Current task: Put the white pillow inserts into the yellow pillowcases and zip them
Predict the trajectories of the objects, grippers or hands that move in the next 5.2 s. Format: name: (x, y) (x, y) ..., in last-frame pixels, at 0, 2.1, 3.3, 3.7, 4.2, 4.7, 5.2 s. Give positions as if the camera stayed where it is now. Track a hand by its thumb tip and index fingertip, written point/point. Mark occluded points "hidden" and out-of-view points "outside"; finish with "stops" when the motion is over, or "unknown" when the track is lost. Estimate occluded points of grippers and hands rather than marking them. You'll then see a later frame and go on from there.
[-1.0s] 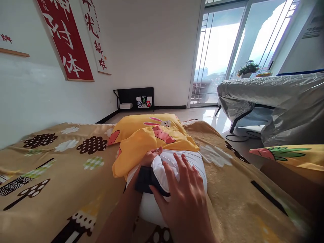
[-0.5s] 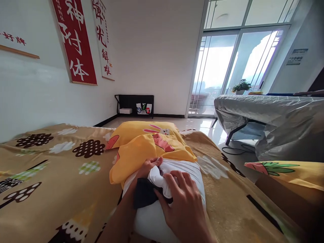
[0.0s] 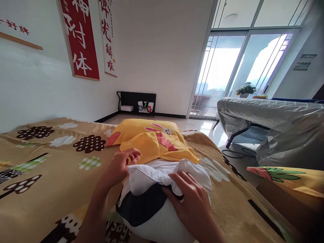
white pillow insert: (165, 196) (157, 187) (150, 184) (153, 184) (152, 187) (161, 194) (169, 194)
yellow rabbit pillowcase: (154, 147) (154, 147) (131, 145) (114, 149) (114, 149) (114, 149) (116, 153)
left hand: (140, 157)/(140, 156) (134, 158)/(141, 157) (126, 156)/(124, 157) (129, 157)/(131, 155) (139, 166)/(136, 160) (138, 169)/(142, 166) (139, 170)/(140, 169)
right hand: (164, 186)/(166, 181) (153, 163)/(154, 164) (136, 164)/(135, 166) (150, 160)/(151, 162) (151, 161)/(151, 162) (146, 179)/(143, 177) (140, 200)/(140, 179)

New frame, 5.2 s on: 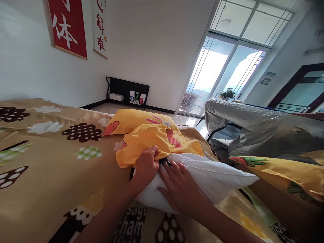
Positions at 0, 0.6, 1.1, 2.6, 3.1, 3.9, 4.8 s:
white pillow insert: (190, 179) (198, 174) (194, 173) (200, 162) (199, 171) (210, 167) (187, 188)
yellow rabbit pillowcase: (154, 142) (167, 138) (161, 136) (161, 135) (160, 135) (160, 136) (242, 167)
left hand: (155, 159)/(158, 158) (157, 155)/(155, 159) (157, 156)/(158, 153) (157, 158)/(159, 152) (143, 159)/(146, 161) (162, 165)/(169, 163) (159, 194)/(167, 188)
right hand: (160, 186)/(158, 167) (182, 161)/(183, 146) (181, 161)/(182, 151) (173, 160)/(177, 145) (161, 176)/(156, 163) (176, 184)/(167, 179) (199, 193)/(197, 188)

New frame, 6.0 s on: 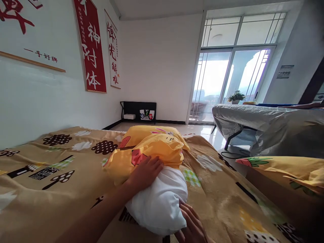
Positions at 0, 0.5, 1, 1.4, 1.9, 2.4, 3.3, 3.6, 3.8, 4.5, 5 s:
white pillow insert: (158, 197) (152, 179) (138, 173) (138, 172) (125, 163) (117, 163) (145, 169) (161, 173) (174, 178) (184, 189) (179, 218)
yellow rabbit pillowcase: (147, 154) (145, 151) (144, 143) (141, 146) (133, 138) (122, 138) (145, 145) (198, 137) (204, 148) (186, 170) (181, 172)
left hand: (157, 170)/(161, 165) (150, 159)/(150, 160) (137, 154)/(136, 153) (121, 166)/(127, 161) (114, 152)/(112, 153) (99, 158)/(102, 158) (149, 174)/(150, 188) (129, 158)/(137, 176) (127, 160)/(127, 166) (140, 188)/(141, 195) (140, 208)/(141, 224)
right hand: (179, 222)/(171, 218) (154, 194)/(156, 173) (134, 176)/(136, 166) (130, 174)/(130, 167) (128, 181)/(131, 158) (109, 161)/(110, 154) unknown

